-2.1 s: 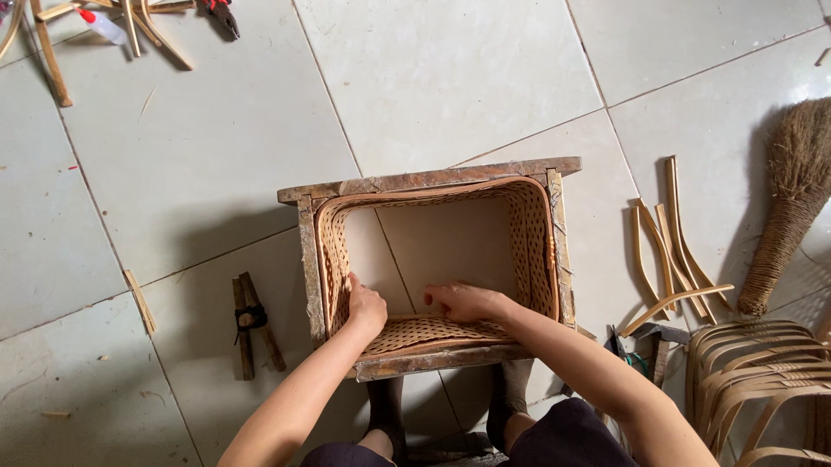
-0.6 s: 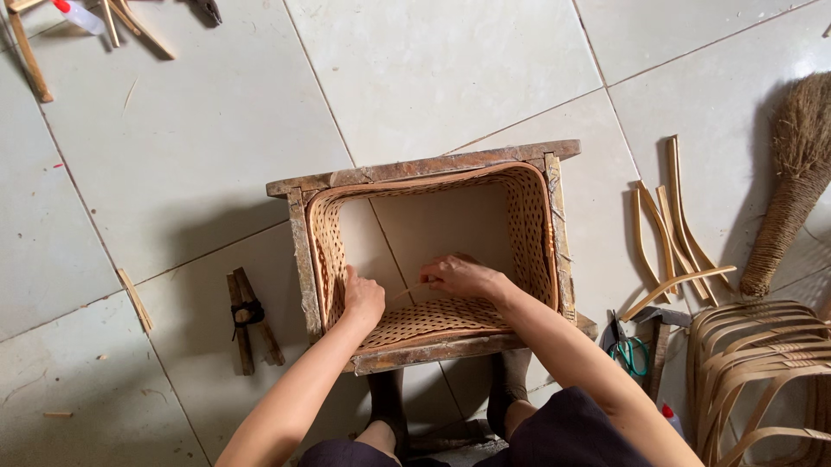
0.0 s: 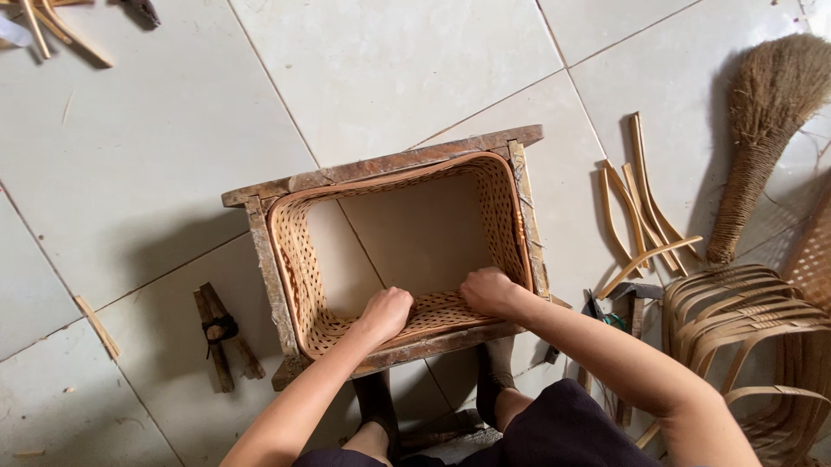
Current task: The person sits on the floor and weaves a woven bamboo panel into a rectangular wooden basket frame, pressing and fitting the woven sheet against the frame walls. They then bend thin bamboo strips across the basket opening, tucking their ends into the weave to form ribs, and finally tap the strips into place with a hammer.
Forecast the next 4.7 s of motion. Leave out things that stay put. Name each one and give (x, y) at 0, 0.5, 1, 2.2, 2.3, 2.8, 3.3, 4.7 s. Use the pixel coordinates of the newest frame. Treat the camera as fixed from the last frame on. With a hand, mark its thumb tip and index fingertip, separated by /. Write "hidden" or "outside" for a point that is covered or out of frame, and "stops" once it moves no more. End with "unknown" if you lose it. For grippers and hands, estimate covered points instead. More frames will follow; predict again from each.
thin bamboo hoop: hidden hidden hidden hidden hidden outside outside (417, 217)
woven bamboo basket with wooden frame: (396, 253) (393, 254) (396, 252) (383, 264) (375, 267) (359, 249) (404, 261) (408, 246)
left hand: (394, 309)/(399, 316) (401, 309)/(413, 311) (393, 308)/(402, 308) (408, 376)/(404, 339) (394, 375)/(398, 340) (382, 352)/(385, 326) (391, 340)/(393, 320) (340, 344)/(334, 337)
right hand: (465, 290)/(481, 303) (474, 286)/(488, 303) (466, 289)/(472, 286) (436, 369)/(422, 339) (430, 378)/(417, 346) (702, 426)/(735, 445) (646, 372)/(653, 354) (388, 334)/(368, 326)

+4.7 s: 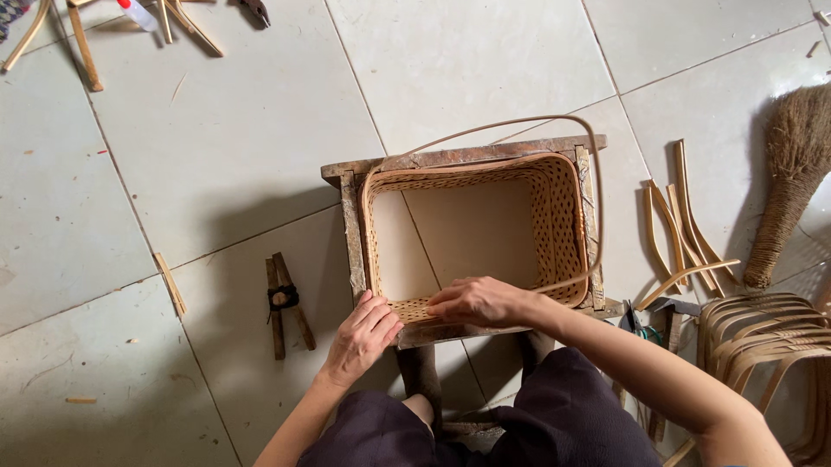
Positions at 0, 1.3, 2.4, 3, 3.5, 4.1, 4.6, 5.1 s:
thin bamboo hoop: (483, 214) (476, 231) (464, 241) (469, 235) (469, 237) (465, 239) (467, 241) (472, 232)
left hand: (400, 324)/(395, 316) (403, 354)/(394, 331) (403, 354)/(391, 329) (410, 343)/(397, 316) (405, 350)/(394, 322) (412, 353)/(394, 333) (409, 358)/(393, 333) (413, 344)/(398, 320)
right hand: (446, 319)/(427, 310) (582, 184)/(596, 177) (571, 338)/(561, 287) (567, 316)/(560, 287) (570, 197)/(585, 197) (581, 202)/(578, 206) (572, 256)/(598, 236) (579, 318)/(569, 294)

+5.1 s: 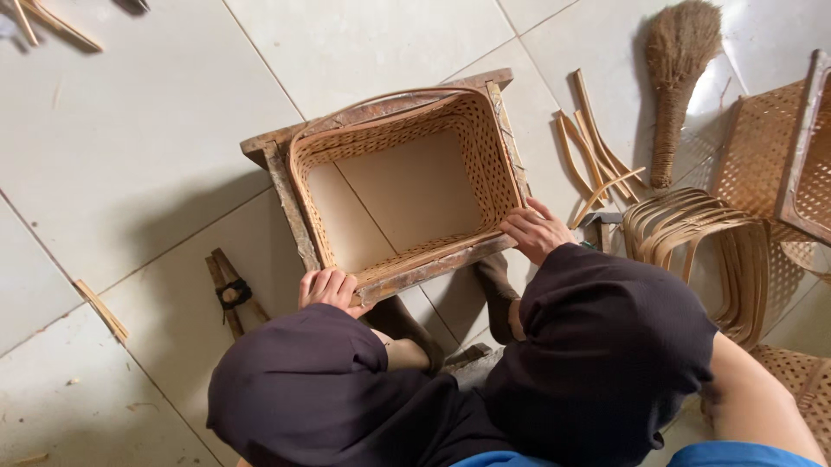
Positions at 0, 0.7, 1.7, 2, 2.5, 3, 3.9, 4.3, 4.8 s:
left hand: (372, 302)/(352, 281) (374, 296)/(356, 273) (359, 312)/(356, 295) (367, 317)/(356, 297) (366, 306)/(351, 292) (293, 199)/(274, 202) (301, 196)/(273, 200) (391, 165)/(414, 118) (402, 164)/(406, 152)
right hand: (516, 242)/(503, 223) (520, 262)/(507, 234) (315, 224)/(318, 213) (306, 230)/(310, 207) (375, 118)/(372, 114) (394, 158)/(388, 148) (398, 166)/(396, 160) (414, 179)/(404, 161) (296, 223)/(301, 209)

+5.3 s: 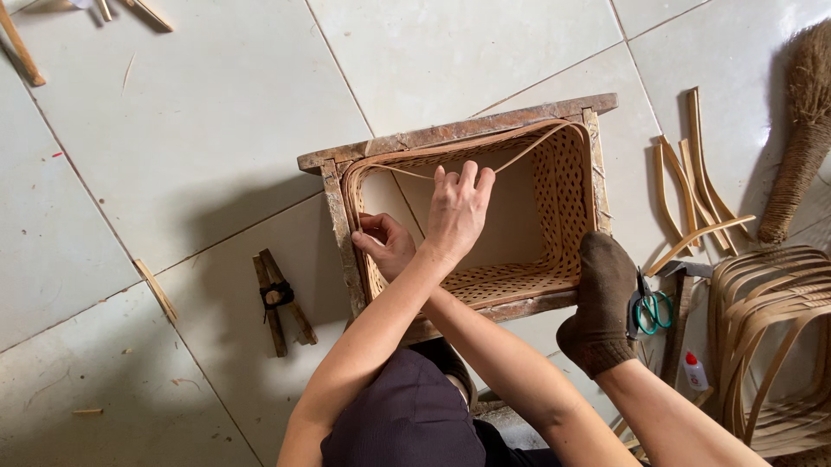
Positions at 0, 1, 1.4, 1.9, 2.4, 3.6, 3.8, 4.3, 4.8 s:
thin bamboo hoop: (469, 221) (457, 227) (449, 226) (444, 225) (456, 227) (458, 233) stops
left hand: (473, 189)/(482, 174) (466, 175)/(475, 167) (467, 176)/(464, 176) (464, 184)/(462, 182) (467, 186)/(462, 183) (483, 172)/(443, 123) (483, 176)/(446, 128) (485, 174)/(449, 137) (472, 167)/(444, 133)
right hand: (357, 236)/(359, 226) (594, 209)/(601, 192) (592, 199)/(589, 192) (580, 202)/(580, 193) (612, 212)/(623, 208) (440, 321)/(445, 306) (440, 324)/(442, 308) (436, 314)/(442, 299) (439, 301)/(445, 285)

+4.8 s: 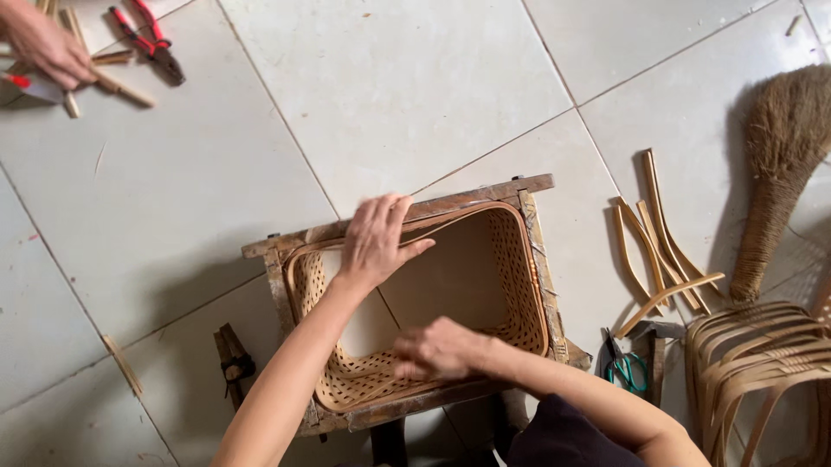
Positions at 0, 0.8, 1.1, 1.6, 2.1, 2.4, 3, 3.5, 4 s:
thin bamboo hoop: (418, 305) (428, 285) (428, 290) (434, 284) (417, 286) (404, 296) (411, 293) (428, 286) (433, 292)
woven bamboo basket with wooden frame: (417, 306) (428, 288) (428, 290) (433, 282) (417, 285) (401, 297) (410, 295) (429, 288) (434, 291)
left hand: (426, 238)/(397, 206) (306, 248)/(278, 261) (334, 285)/(337, 293) (336, 366)/(333, 364) (417, 382)/(422, 349) (451, 364)/(454, 351) (454, 367)/(456, 350) (457, 383)/(455, 344) (460, 387)/(460, 342)
right hand: (398, 372)/(408, 352) (403, 237)/(404, 231) (422, 262)/(406, 245) (423, 359)/(411, 346) (512, 347)/(505, 336) (532, 354)/(535, 347) (543, 353)/(547, 345) (301, 318)/(327, 312) (319, 316)/(337, 308)

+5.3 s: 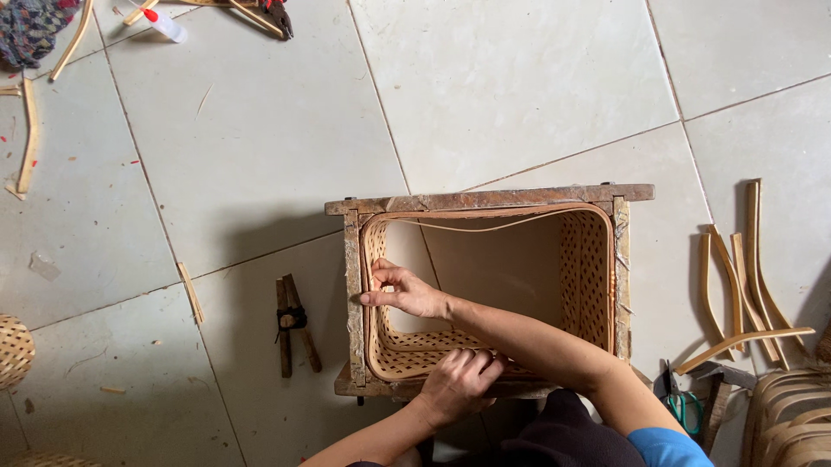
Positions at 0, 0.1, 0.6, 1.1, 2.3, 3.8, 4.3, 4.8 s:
thin bamboo hoop: (488, 293) (489, 293) (494, 291) (498, 290) (473, 292) (474, 302) (449, 304) (419, 247)
woven bamboo basket with wooden frame: (487, 293) (488, 293) (494, 291) (496, 290) (474, 293) (472, 303) (447, 302) (418, 249)
left hand: (489, 402)/(501, 358) (489, 403)/(500, 360) (492, 397)/(499, 360) (496, 388)/(501, 360) (486, 401)/(498, 363) (510, 239)/(478, 203) (499, 416)/(521, 343) (407, 350)/(461, 321)
right hand: (363, 301)/(383, 302) (365, 302)/(383, 303) (368, 299)/(382, 302) (372, 297)/(385, 298) (358, 305)/(379, 302) (356, 314)/(355, 304) (665, 308)/(659, 299) (749, 334)/(759, 331)

